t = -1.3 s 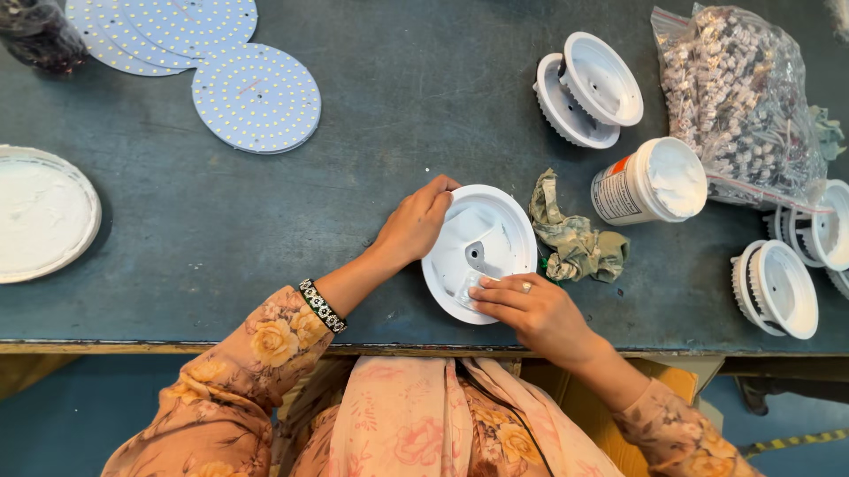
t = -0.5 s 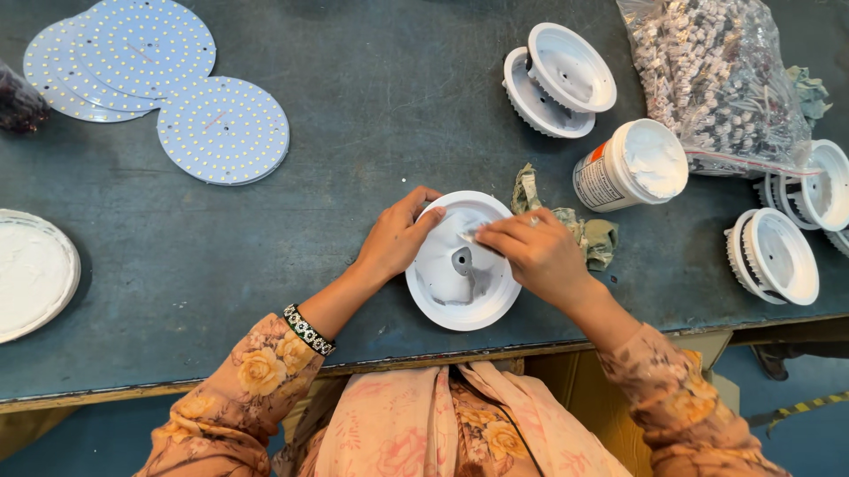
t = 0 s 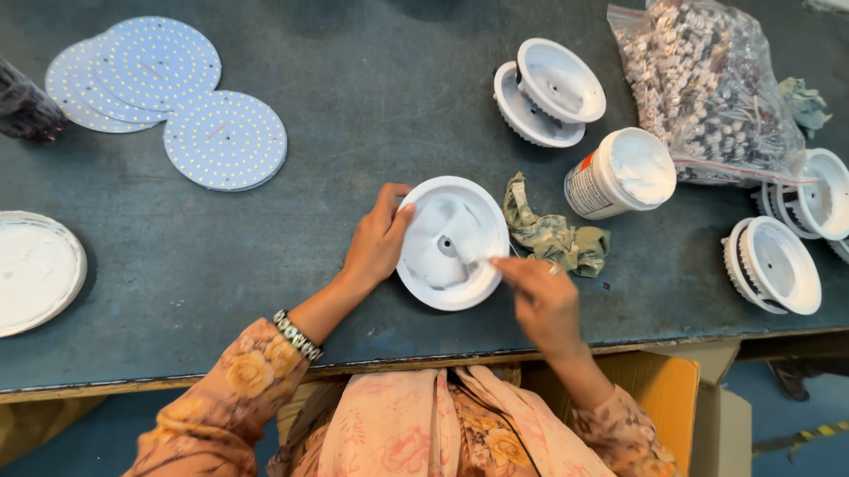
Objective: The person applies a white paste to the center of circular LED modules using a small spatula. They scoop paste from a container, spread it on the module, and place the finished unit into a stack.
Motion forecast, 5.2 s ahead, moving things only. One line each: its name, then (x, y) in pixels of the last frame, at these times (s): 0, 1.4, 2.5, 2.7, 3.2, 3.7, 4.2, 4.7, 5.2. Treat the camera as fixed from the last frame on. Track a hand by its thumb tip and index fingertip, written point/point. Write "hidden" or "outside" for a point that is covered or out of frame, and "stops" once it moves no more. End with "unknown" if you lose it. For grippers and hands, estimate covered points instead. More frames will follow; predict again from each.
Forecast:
white round lamp housing: (450, 244) (450, 271) (458, 277) (478, 281) stops
small flat spatula: (488, 262) (457, 302) (530, 277) (522, 291) (528, 284) (528, 284) (526, 259) (514, 264) (651, 254)
round LED board: (225, 140) (225, 140) (225, 140) (225, 140) (225, 140) (306, 115) (501, 231) (501, 230) (466, 216)
left hand: (411, 210)/(412, 200) (426, 226)/(425, 218) (427, 223)/(412, 210) (460, 185)/(438, 163) (392, 146)/(358, 73) (352, 128)/(282, 27) (491, 254)/(463, 142) (512, 286)/(445, 157) (408, 200)/(444, 145)
right hand: (514, 280)/(497, 263) (487, 325)/(465, 301) (542, 283)/(537, 276) (537, 294)/(532, 284) (540, 288)/(533, 277) (541, 286)/(534, 275) (540, 278)/(539, 257) (535, 286)/(531, 264) (654, 270)/(661, 253)

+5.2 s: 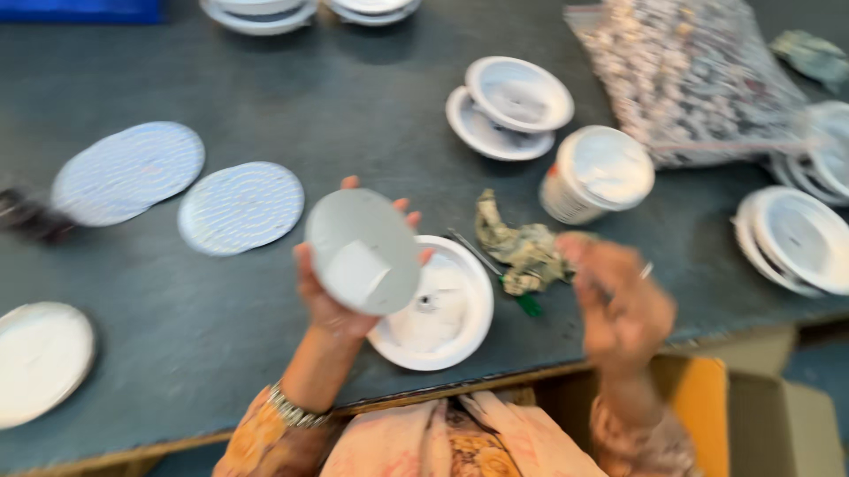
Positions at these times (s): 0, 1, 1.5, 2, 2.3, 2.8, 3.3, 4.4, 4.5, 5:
small flat spatula: (573, 254) (629, 162) (605, 181) (470, 242) (450, 231) (436, 232) (428, 240) (383, 287) (376, 303) (439, 257)
round LED board: (363, 252) (336, 246) (330, 242) (397, 255) (396, 269) (396, 275) (395, 257) (386, 257) (383, 256) (393, 274)
left hand: (297, 249)/(354, 185) (269, 237)/(320, 201) (257, 235)/(314, 195) (346, 242)/(403, 188) (380, 317)/(396, 195) (398, 340)/(396, 201) (423, 311)/(380, 195) (344, 264)/(384, 202) (336, 261)/(382, 201) (330, 243)/(424, 214)
right hand: (584, 271)/(579, 252) (636, 169)/(634, 156) (606, 185)/(606, 170) (490, 248)/(481, 232) (462, 239)/(458, 221) (439, 242)/(437, 222) (427, 246)/(421, 226) (413, 315)/(386, 290) (415, 334)/(390, 309) (467, 271)/(449, 256)

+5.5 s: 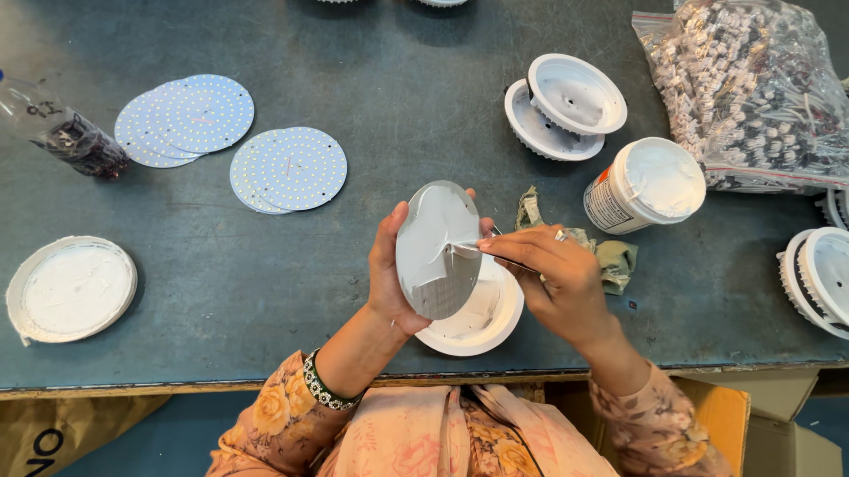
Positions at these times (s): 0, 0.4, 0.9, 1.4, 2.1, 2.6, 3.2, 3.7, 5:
small flat spatula: (479, 249) (459, 264) (488, 274) (478, 262) (484, 231) (478, 248) (472, 255) (474, 244) (467, 277)
round LED board: (439, 250) (430, 235) (425, 229) (425, 238) (432, 241) (445, 249) (439, 244) (444, 246) (434, 239)
left hand: (396, 204)/(471, 196) (385, 198)/(435, 182) (364, 193)/(442, 175) (368, 192)/(450, 187) (382, 224)/(444, 178) (403, 241)/(456, 183) (391, 219)/(461, 179) (395, 222)/(464, 181) (380, 209)/(447, 182)
right hand: (504, 260)/(486, 243) (482, 279)/(470, 261) (513, 292)/(499, 271) (505, 279)/(484, 268) (510, 244)/(496, 225) (503, 253)/(491, 236) (507, 267)/(489, 251) (503, 263)/(493, 247) (496, 293)/(488, 279)

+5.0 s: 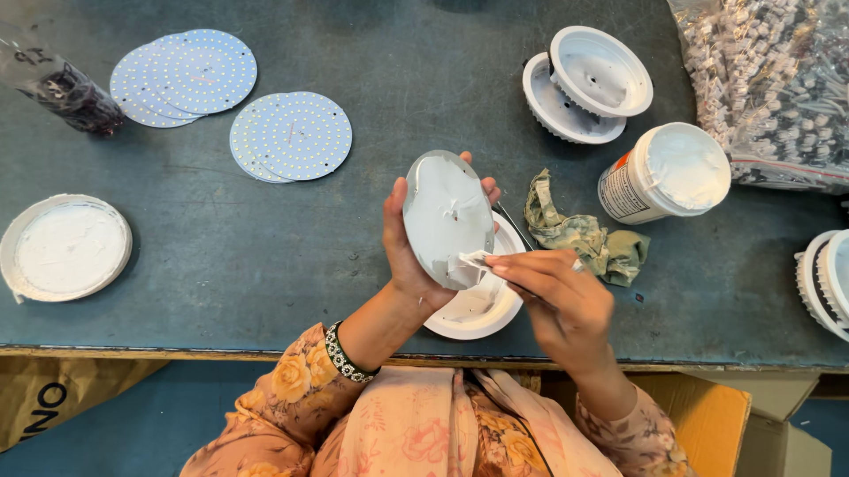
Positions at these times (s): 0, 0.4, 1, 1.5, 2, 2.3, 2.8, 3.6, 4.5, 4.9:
white round lamp housing: (466, 276) (466, 276) (466, 276) (466, 276) (466, 276) (466, 276) (466, 276) (467, 271) (468, 44) outside
small flat spatula: (482, 261) (446, 300) (467, 276) (489, 266) (534, 275) (510, 222) (524, 280) (624, 275) (644, 288) (619, 293)
round LED board: (448, 220) (432, 217) (433, 219) (440, 220) (448, 228) (464, 244) (452, 232) (465, 268) (467, 49) outside
left hand: (395, 184)/(466, 161) (377, 194)/(419, 154) (375, 189)/(433, 162) (382, 190)/(456, 156) (394, 211)/(475, 157) (423, 234)/(498, 176) (432, 210)/(479, 170) (477, 312)/(482, 283) (420, 58)/(425, 65) outside
right hand: (510, 280)/(504, 265) (487, 311)/(470, 301) (496, 299)/(479, 288) (521, 290)/(505, 272) (543, 281)/(538, 264) (531, 252)/(527, 231) (558, 309)/(549, 288) (641, 279)/(636, 266) (660, 292)/(657, 280) (643, 290)/(633, 277)

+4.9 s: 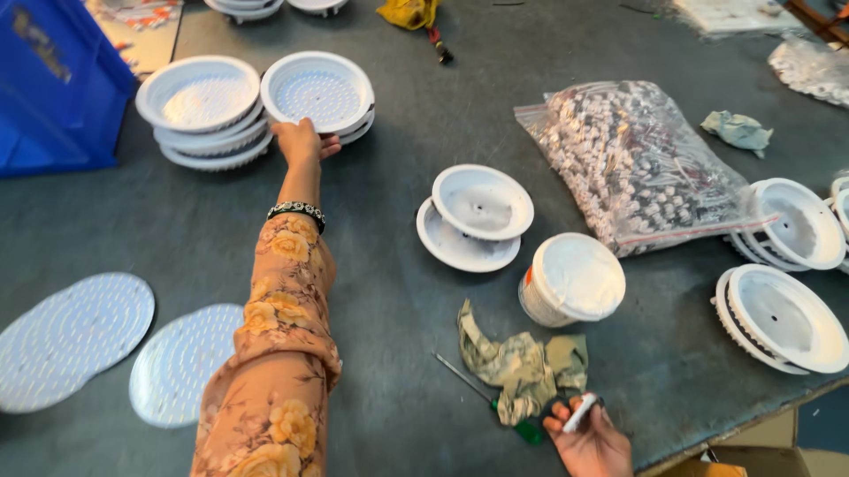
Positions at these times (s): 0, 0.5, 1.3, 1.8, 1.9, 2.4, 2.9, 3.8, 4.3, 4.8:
white round lamp housing: (317, 93) (302, 102) stops
small flat spatula: (580, 412) (563, 404) (609, 273) (611, 363) (600, 356) (584, 325) (598, 293) (560, 258) (566, 298) (603, 303)
white round lamp housing: (483, 201) (476, 198) (382, 422) (367, 413) stops
left hand: (304, 116)/(296, 118) (458, 230)/(475, 227) outside outside outside outside outside outside outside outside
right hand: (600, 401)/(586, 391) (588, 404)/(577, 392) (611, 279)/(602, 269) (620, 361)/(613, 352) (610, 348)/(604, 342) (596, 313)/(595, 308) (608, 299)/(603, 282) (563, 256)/(559, 248) (573, 297)/(561, 295) (642, 306)/(617, 299)

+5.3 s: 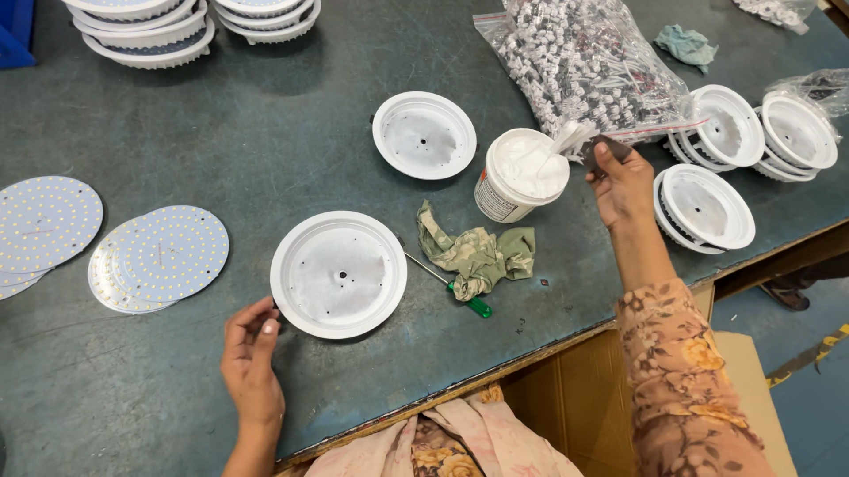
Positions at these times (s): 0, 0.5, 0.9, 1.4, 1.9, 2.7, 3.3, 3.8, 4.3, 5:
small flat spatula: (589, 144) (589, 140) (373, 242) (356, 274) (350, 276) (362, 258) (359, 248) (328, 273) (314, 308) (336, 336)
white round lamp housing: (338, 274) (343, 271) (364, 280) (370, 284) (374, 284) (371, 288) (368, 287) (361, 292) stops
left hand: (270, 324)/(267, 304) (275, 309)/(252, 283) (308, 303)/(298, 282) (325, 316)/(302, 296) (330, 297)/(310, 287) (317, 300)/(306, 289) (312, 302)/(302, 290) (302, 305)/(296, 282) (292, 306)/(295, 282) (285, 305)/(294, 283)
right hand: (603, 146)/(601, 145) (608, 139)/(604, 134) (385, 245)/(382, 234) (379, 296)/(364, 278) (370, 277)/(356, 266) (367, 262)/(363, 250) (356, 255)/(366, 246) (331, 278)/(334, 268) (331, 315)/(322, 308) (369, 338)/(340, 343)

